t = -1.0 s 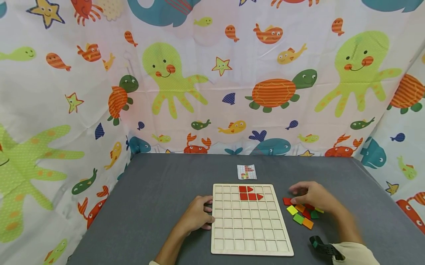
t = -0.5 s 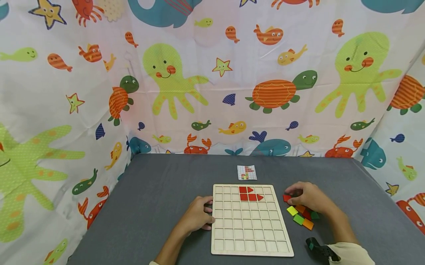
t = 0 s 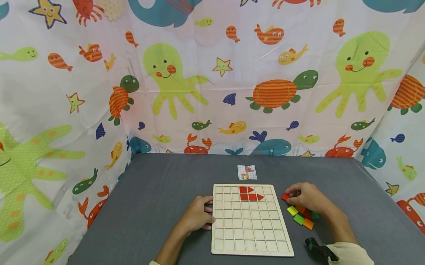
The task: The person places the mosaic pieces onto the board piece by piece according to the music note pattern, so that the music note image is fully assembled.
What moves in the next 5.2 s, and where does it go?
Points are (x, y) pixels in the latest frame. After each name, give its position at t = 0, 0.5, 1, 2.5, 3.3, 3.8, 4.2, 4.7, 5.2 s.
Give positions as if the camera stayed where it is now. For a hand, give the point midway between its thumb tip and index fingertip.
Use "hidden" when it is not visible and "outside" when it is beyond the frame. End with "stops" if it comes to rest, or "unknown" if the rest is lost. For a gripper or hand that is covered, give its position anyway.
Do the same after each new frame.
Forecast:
red square tile: (286, 197) (275, 195) (262, 198) (245, 204) stops
right hand: (286, 198) (275, 197) (261, 200) (247, 203) (259, 199) (279, 198) (295, 200) (308, 202) (308, 205)

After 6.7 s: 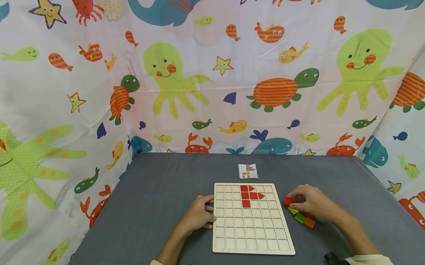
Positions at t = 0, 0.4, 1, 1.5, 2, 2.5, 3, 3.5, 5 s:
red square tile: (288, 201) (275, 200) (261, 200) (255, 203) stops
right hand: (287, 203) (276, 201) (261, 202) (256, 203) (255, 203) (262, 200) (279, 195) (297, 191) (322, 197)

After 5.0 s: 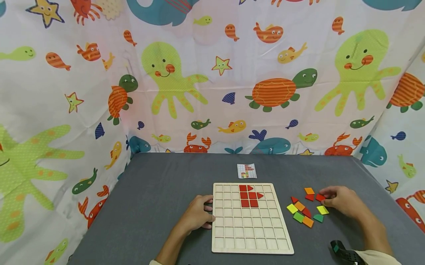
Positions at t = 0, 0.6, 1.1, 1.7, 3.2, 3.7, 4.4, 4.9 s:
red square tile: (320, 197) (307, 192) (287, 194) (270, 199) (263, 204) stops
right hand: (320, 196) (306, 193) (286, 195) (269, 199) (266, 201) (280, 190) (291, 193) (292, 197)

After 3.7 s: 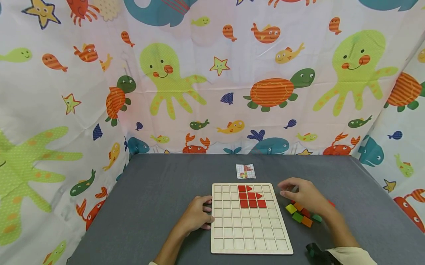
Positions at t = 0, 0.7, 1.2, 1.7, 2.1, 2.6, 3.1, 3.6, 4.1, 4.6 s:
red triangle tile: (293, 200) (293, 200) (293, 200) (293, 200) (291, 197) (280, 198) (271, 202) stops
right hand: (279, 190) (290, 192) (291, 197) (292, 200) (290, 199) (278, 200) (269, 204) (267, 203) (271, 198) (287, 190)

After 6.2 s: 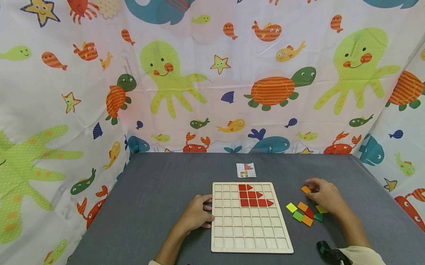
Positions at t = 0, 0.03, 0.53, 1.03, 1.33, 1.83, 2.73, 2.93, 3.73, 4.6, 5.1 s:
orange square tile: (306, 190) (306, 190) (305, 190) (293, 188) (280, 190) (260, 198) (247, 212) stops
right hand: (306, 188) (306, 188) (306, 190) (293, 189) (280, 191) (261, 198) (249, 211) (249, 211) (249, 209) (272, 194) (280, 193)

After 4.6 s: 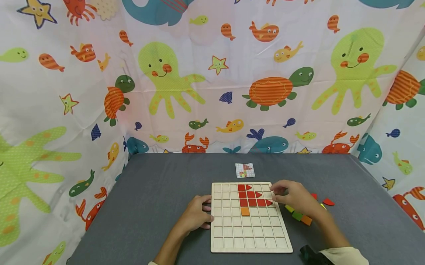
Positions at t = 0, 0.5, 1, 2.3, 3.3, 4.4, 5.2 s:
green square tile: (297, 216) (297, 216) (297, 216) (298, 216) (287, 214) (252, 216) (247, 220)
right hand: (271, 194) (279, 193) (286, 195) (298, 216) (286, 215) (252, 217) (248, 220)

